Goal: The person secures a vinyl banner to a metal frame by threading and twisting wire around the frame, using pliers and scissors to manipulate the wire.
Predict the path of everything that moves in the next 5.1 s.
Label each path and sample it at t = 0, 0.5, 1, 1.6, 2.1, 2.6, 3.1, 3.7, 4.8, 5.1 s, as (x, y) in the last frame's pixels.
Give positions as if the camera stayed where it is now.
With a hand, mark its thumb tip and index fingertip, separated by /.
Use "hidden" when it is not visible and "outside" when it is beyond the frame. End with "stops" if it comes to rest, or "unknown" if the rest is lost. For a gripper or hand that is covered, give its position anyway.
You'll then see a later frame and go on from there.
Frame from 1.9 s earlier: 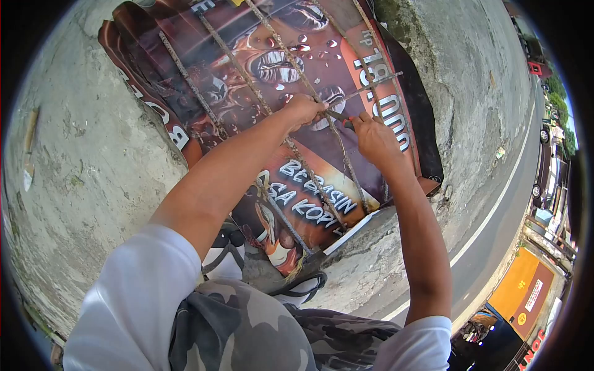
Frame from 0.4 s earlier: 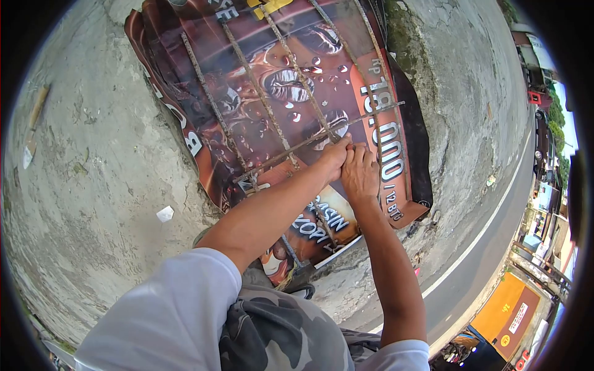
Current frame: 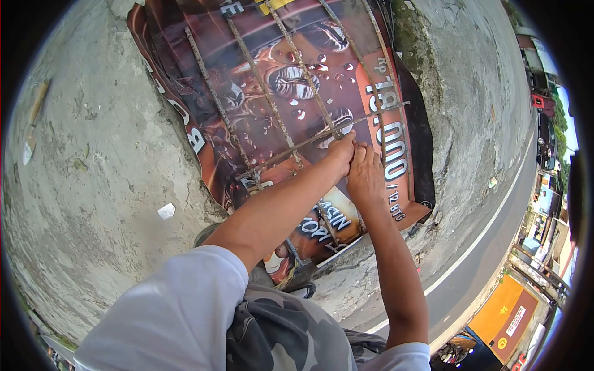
red-handled pliers: (340, 137) (354, 155) (353, 156) (352, 153) (350, 152) (348, 148) (351, 150) (342, 141) (347, 155) (347, 154)
left hand: (352, 131)/(355, 142) (355, 135)/(358, 143) (355, 134)/(357, 143) (354, 133)/(354, 143) (355, 137)/(355, 148) (351, 133)/(356, 143) (349, 134)/(358, 143) (349, 142)/(351, 152) (353, 143)/(345, 157) (355, 143)/(345, 155)
right hand: (354, 162)/(358, 152) (352, 163)/(352, 153) (357, 164)/(351, 154) (350, 160)/(351, 155) (343, 163)/(345, 162) (352, 157)/(356, 153) (346, 161)/(362, 150) (341, 171)/(357, 157) (339, 172)/(336, 167) (340, 173)/(335, 164)

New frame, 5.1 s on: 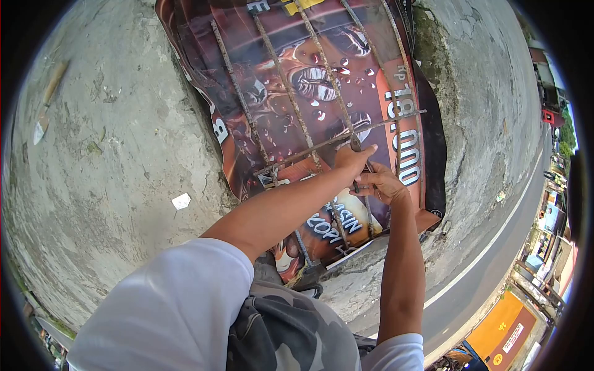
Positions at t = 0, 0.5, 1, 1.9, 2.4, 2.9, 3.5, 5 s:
red-handled pliers: (365, 158) (365, 157) (359, 147) (360, 147) (367, 157) (366, 162) (363, 160) (361, 160)
left hand: (373, 147)/(363, 158) (369, 146)/(363, 157) (368, 143)/(368, 156) (369, 141)/(367, 156) (357, 148)/(358, 149) (356, 157)/(351, 144) (355, 156)/(352, 144) (351, 156)/(350, 145)
right hand: (358, 175)/(353, 166) (358, 172)/(357, 165) (361, 168)/(368, 162) (368, 164)/(374, 165) (376, 173)/(385, 156) (368, 178)/(364, 171) (364, 172)/(360, 162) (363, 167)/(356, 162)

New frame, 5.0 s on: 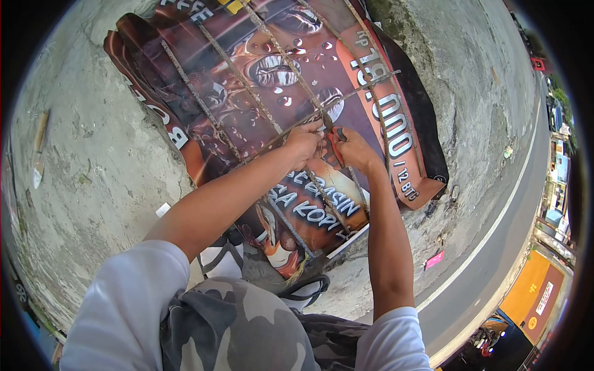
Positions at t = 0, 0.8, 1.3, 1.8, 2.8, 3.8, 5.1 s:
red-handled pliers: (334, 134) (330, 125) (328, 118) (337, 134) (335, 131) (356, 152) (323, 142)
left hand: (323, 133)/(322, 123) (328, 122)/(336, 126) (328, 112)/(338, 121) (327, 112)/(335, 121) (326, 112)/(336, 123) (323, 126)/(325, 122) (318, 137)/(317, 135)
right hand: (337, 142)/(330, 139) (336, 140)/(341, 136) (332, 143)/(344, 132) (337, 147)/(342, 150) (322, 152)/(328, 152) (364, 174)/(359, 156) (312, 151)/(319, 137)

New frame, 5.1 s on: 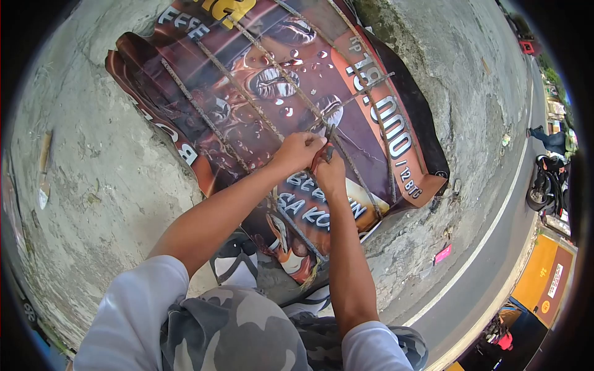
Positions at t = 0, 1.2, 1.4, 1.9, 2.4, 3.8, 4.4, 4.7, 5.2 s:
red-handled pliers: (327, 148) (327, 129) (328, 128) (327, 128) (328, 132) (349, 134) (331, 139) stops
left hand: (322, 144)/(321, 143) (326, 134)/(324, 128) (324, 134)/(322, 127) (321, 134)/(318, 128) (325, 135)/(321, 129) (302, 83)/(302, 87) (317, 118)/(313, 117) (316, 123)/(314, 120) (315, 123)/(314, 120)
right hand: (316, 158)/(323, 144) (314, 143)/(339, 135) (316, 142)/(339, 135) (319, 139)/(334, 135) (316, 140)/(332, 143) (344, 144)/(345, 139) (330, 152)/(324, 149) (331, 147)/(326, 147) (333, 144)/(327, 146)

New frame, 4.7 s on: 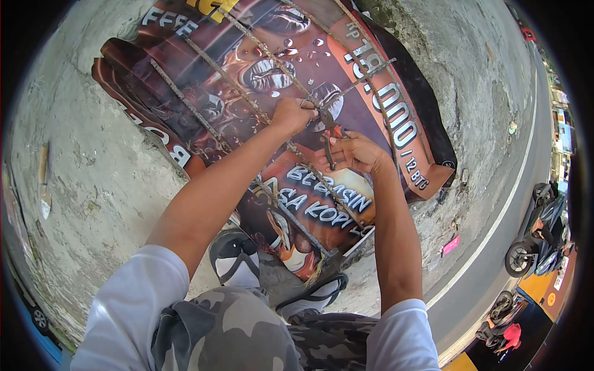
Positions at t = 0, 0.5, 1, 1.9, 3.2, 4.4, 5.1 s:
red-handled pliers: (330, 128) (332, 127) (335, 126) (330, 132) (330, 131) (332, 127) (337, 138)
right hand: (331, 140)/(325, 140) (332, 136)/(327, 138) (329, 139)/(334, 142) (330, 145)/(320, 143) (332, 141)/(314, 136) (335, 139)/(338, 133) (329, 150)/(328, 149)

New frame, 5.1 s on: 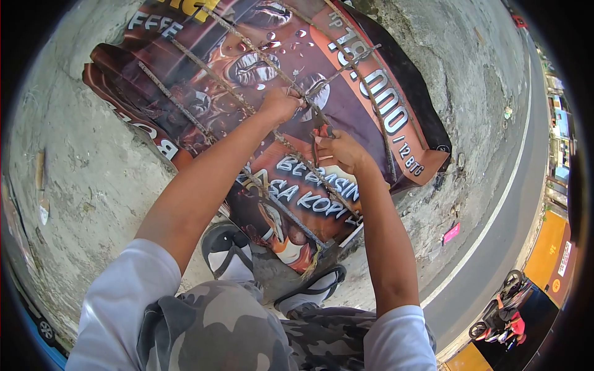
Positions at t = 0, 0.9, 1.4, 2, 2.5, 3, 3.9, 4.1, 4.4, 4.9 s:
red-handled pliers: (323, 125) (313, 120) (314, 117) (317, 117) (318, 115) (319, 109) (323, 115) (324, 109) (323, 106) (326, 99)
left hand: (303, 102)/(302, 101) (302, 101)/(301, 101) (302, 101)/(302, 100) (302, 101)/(301, 100) (301, 100)/(301, 100) (302, 100)/(302, 100) (301, 87)/(300, 98) (300, 87)/(300, 94) stops
right hand: (316, 137)/(315, 136) (313, 128)/(300, 128) (314, 130)/(300, 126) (315, 123)/(305, 125) (311, 132)/(317, 132) (333, 120)/(341, 116) (323, 136)/(337, 119) (327, 123)/(337, 108) (332, 113)/(335, 99) (337, 96)/(336, 89)

